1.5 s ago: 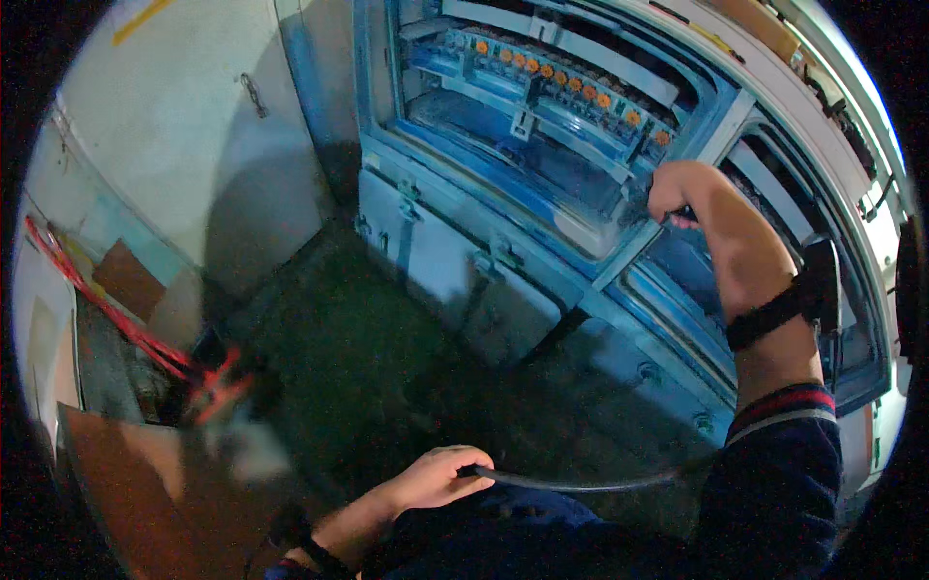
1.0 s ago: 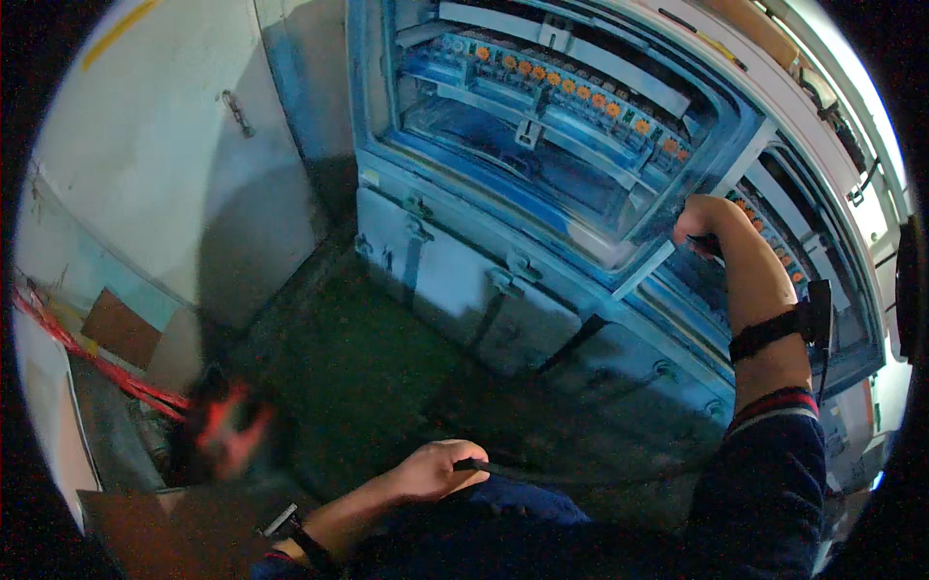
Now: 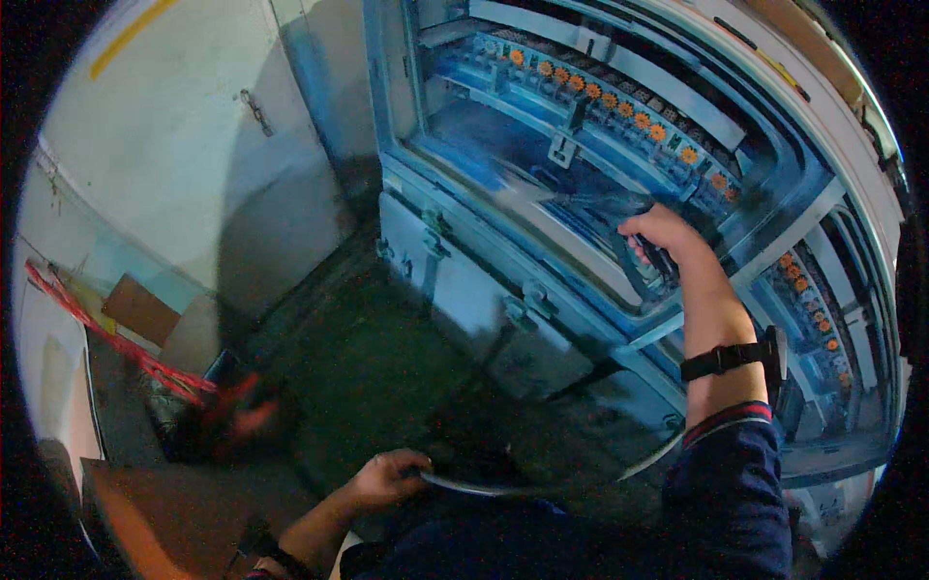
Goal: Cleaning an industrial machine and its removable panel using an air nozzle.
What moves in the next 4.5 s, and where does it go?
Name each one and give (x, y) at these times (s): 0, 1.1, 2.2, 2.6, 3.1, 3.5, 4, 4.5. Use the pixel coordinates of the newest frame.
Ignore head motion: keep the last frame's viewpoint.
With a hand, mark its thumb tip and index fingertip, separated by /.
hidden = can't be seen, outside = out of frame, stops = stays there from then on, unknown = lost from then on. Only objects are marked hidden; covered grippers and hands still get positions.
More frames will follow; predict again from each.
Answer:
black spray gun nozzle: (627, 215) (591, 163) (411, 64) (401, 73) (438, 103) (505, 167) (595, 241) (512, 262)
gray hose: (544, 490) (524, 425) (349, 320) (374, 299) (439, 298) (480, 383) (481, 477) hidden
left hand: (426, 485)/(426, 472) (401, 422)/(404, 409) (317, 357)/(328, 352) (343, 353)/(360, 350) (388, 353)/(405, 344) (404, 345)/(418, 336) (273, 321)/(274, 316) (238, 290)/(241, 287)
right hand: (624, 229)/(632, 242) (596, 177)/(609, 182) (421, 75)/(429, 72) (406, 85)/(417, 80) (443, 112)/(448, 105) (513, 178)/(511, 159) (600, 261)/(606, 238) (505, 291)/(529, 262)

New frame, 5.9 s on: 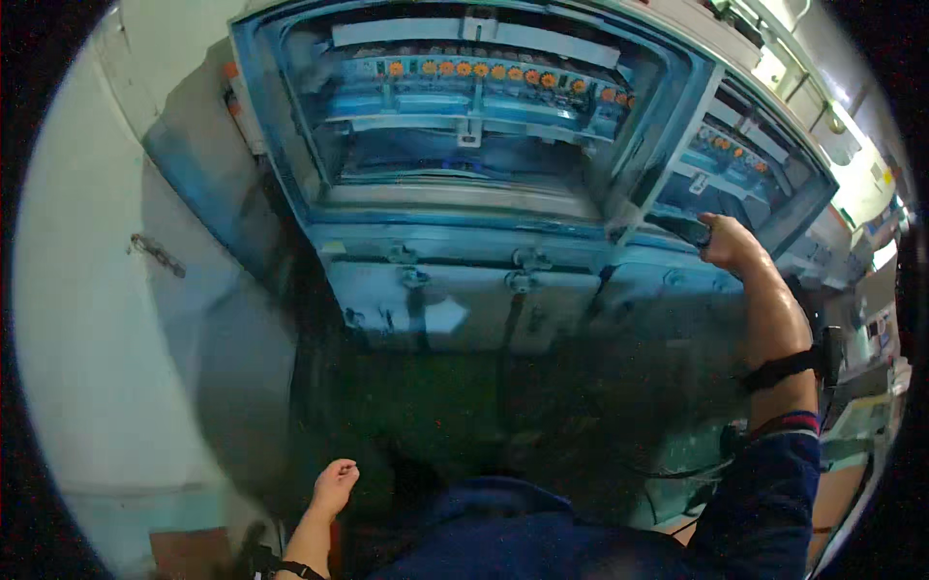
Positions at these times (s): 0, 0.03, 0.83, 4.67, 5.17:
black spray gun nozzle: (692, 232) (692, 231) (660, 196) (542, 177) (500, 176)
gray hose: (679, 473) (685, 471) (675, 432) (626, 294) (589, 282)
left hand: (357, 474)/(352, 466) (359, 476)/(353, 469) (349, 453)/(345, 450) unknown
right hand: (705, 253)/(697, 219) (702, 252)/(694, 221) (660, 214)/(646, 190) (554, 191)/(564, 192) (506, 187)/(514, 188)

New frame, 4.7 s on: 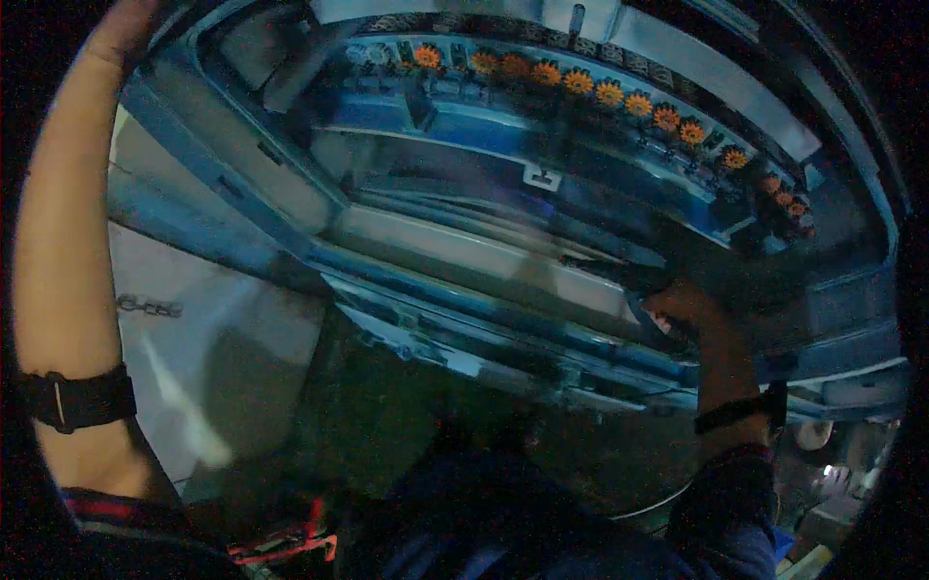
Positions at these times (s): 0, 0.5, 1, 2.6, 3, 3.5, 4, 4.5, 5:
black spray gun nozzle: (642, 281) (584, 261) (563, 248) (646, 372) (504, 370) (611, 431) (341, 369) (298, 380) (292, 396)
gray hose: (650, 506) (621, 481) (618, 471) hidden hidden hidden hidden hidden (394, 517)
right hand: (649, 313)/(661, 317) (587, 284)/(598, 287) (566, 273)/(574, 258) (630, 403)/(647, 369) (513, 416)/(532, 375) (600, 462)/(636, 430) (358, 416)/(364, 370) (316, 419)/(317, 389) (406, 529)/(426, 510)

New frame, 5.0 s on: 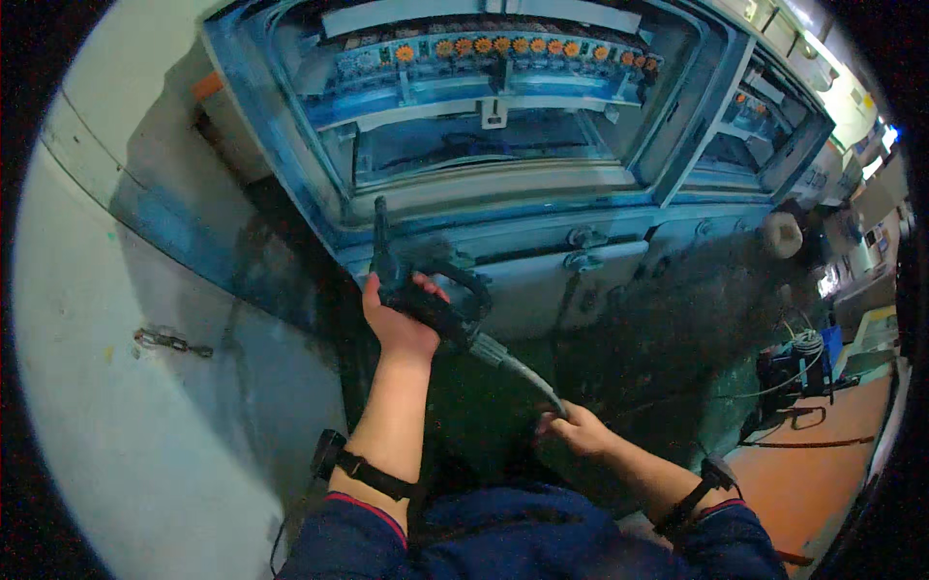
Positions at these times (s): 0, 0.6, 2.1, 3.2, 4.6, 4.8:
black spray gun nozzle: (399, 283) (422, 283) (368, 205) (487, 184) (675, 199) (677, 193)
gray hose: (537, 383) (574, 375) (473, 432) (566, 429) (737, 439) (734, 436)
left hand: (371, 274)/(408, 272) (407, 258)/(421, 272) (372, 197)/(374, 212) (496, 173)/(494, 190) (685, 176)/(682, 194) (685, 170)/(681, 186)
right hand: (547, 424)/(548, 403) (626, 429)/(627, 413) (613, 529)/(625, 526) (643, 536)/(652, 536) (761, 526)/(755, 533) (765, 521)/(761, 528)

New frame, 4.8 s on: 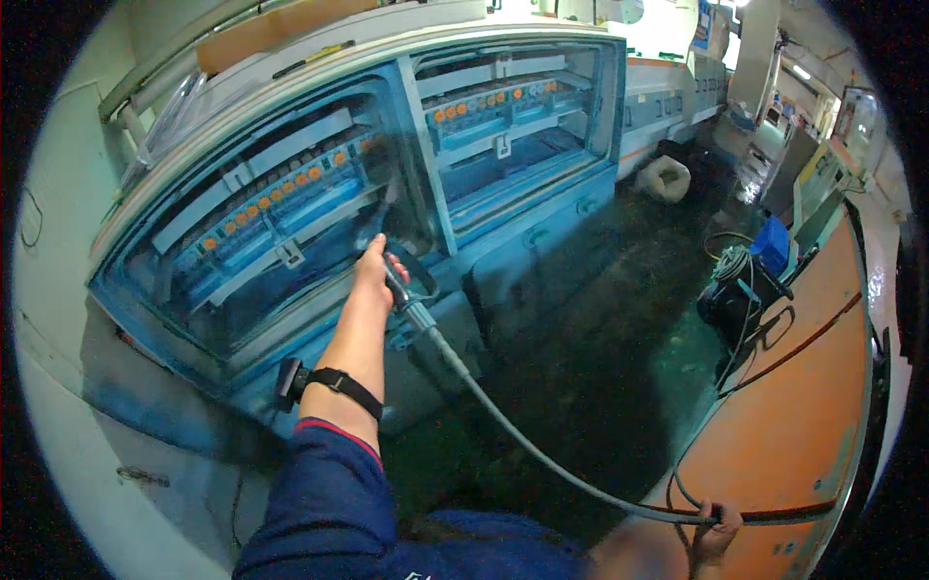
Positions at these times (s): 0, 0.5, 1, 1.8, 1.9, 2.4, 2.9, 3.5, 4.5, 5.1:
black spray gun nozzle: (383, 258) (372, 242) (369, 237) (394, 243) (391, 243) (363, 258) (373, 250) (390, 240) (378, 251) (303, 301)
gray hose: (537, 454) (501, 403) (495, 382) (581, 380) (581, 376) (564, 369) (587, 329) (613, 284) (624, 330) (592, 338)
left hand: (379, 234)/(385, 249) (368, 220)/(371, 236) (366, 222)/(370, 235) (398, 229)/(406, 246) (393, 232)/(403, 249) (361, 241)/(369, 256) (367, 232)/(377, 243) (369, 220)/(381, 229) (364, 224)/(372, 240) (288, 275)/(295, 291)
right hand: (710, 502)/(712, 509) (698, 449)/(702, 459) (705, 408)/(709, 422) (742, 356)/(744, 357) (744, 354)/(747, 354) (735, 344)/(738, 342) (751, 311)/(752, 308) (760, 283)/(763, 286) (766, 269)/(771, 274) (736, 278)/(744, 277)

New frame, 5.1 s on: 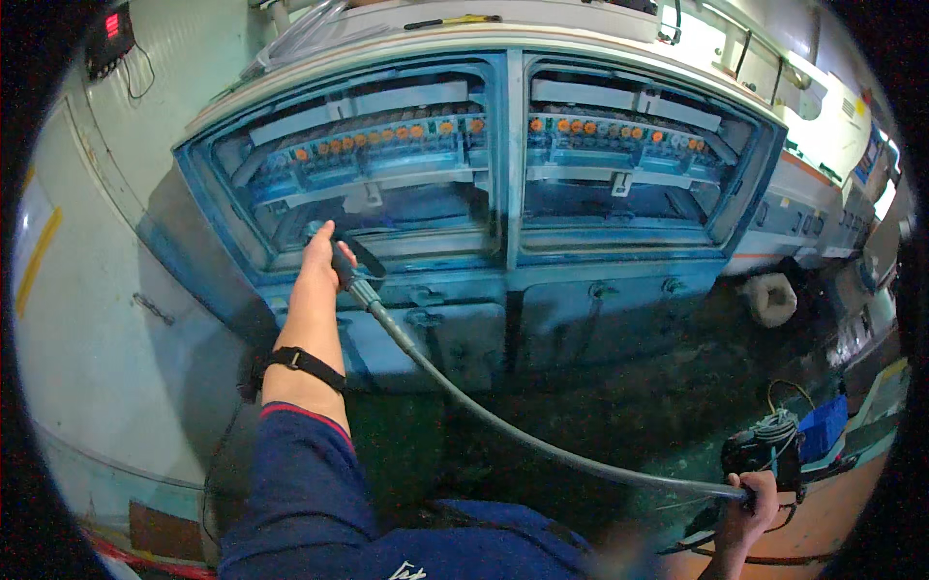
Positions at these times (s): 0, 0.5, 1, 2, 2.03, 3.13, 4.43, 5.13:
black spray gun nozzle: (334, 248) (334, 240) (287, 241) (272, 250) (272, 250) (247, 249) (275, 246) (259, 250)
gray hose: (530, 441) (478, 403) (439, 372) (425, 370) (425, 370) (372, 346) (438, 333) (403, 369)
left hand: (330, 221)/(333, 236) (329, 213)/(334, 225) (281, 222)/(286, 231) (268, 227)/(273, 237) (266, 227)/(271, 238) (242, 231)/(247, 242) (270, 225)/(275, 235) (255, 232)/(259, 243)
right hand: (736, 478)/(744, 484) (723, 449)/(734, 453) (663, 414)/(675, 414) (656, 392)/(667, 389) (653, 392)/(664, 389) (589, 369)/(594, 362) (663, 337)/(672, 330) (617, 385)/(625, 377)

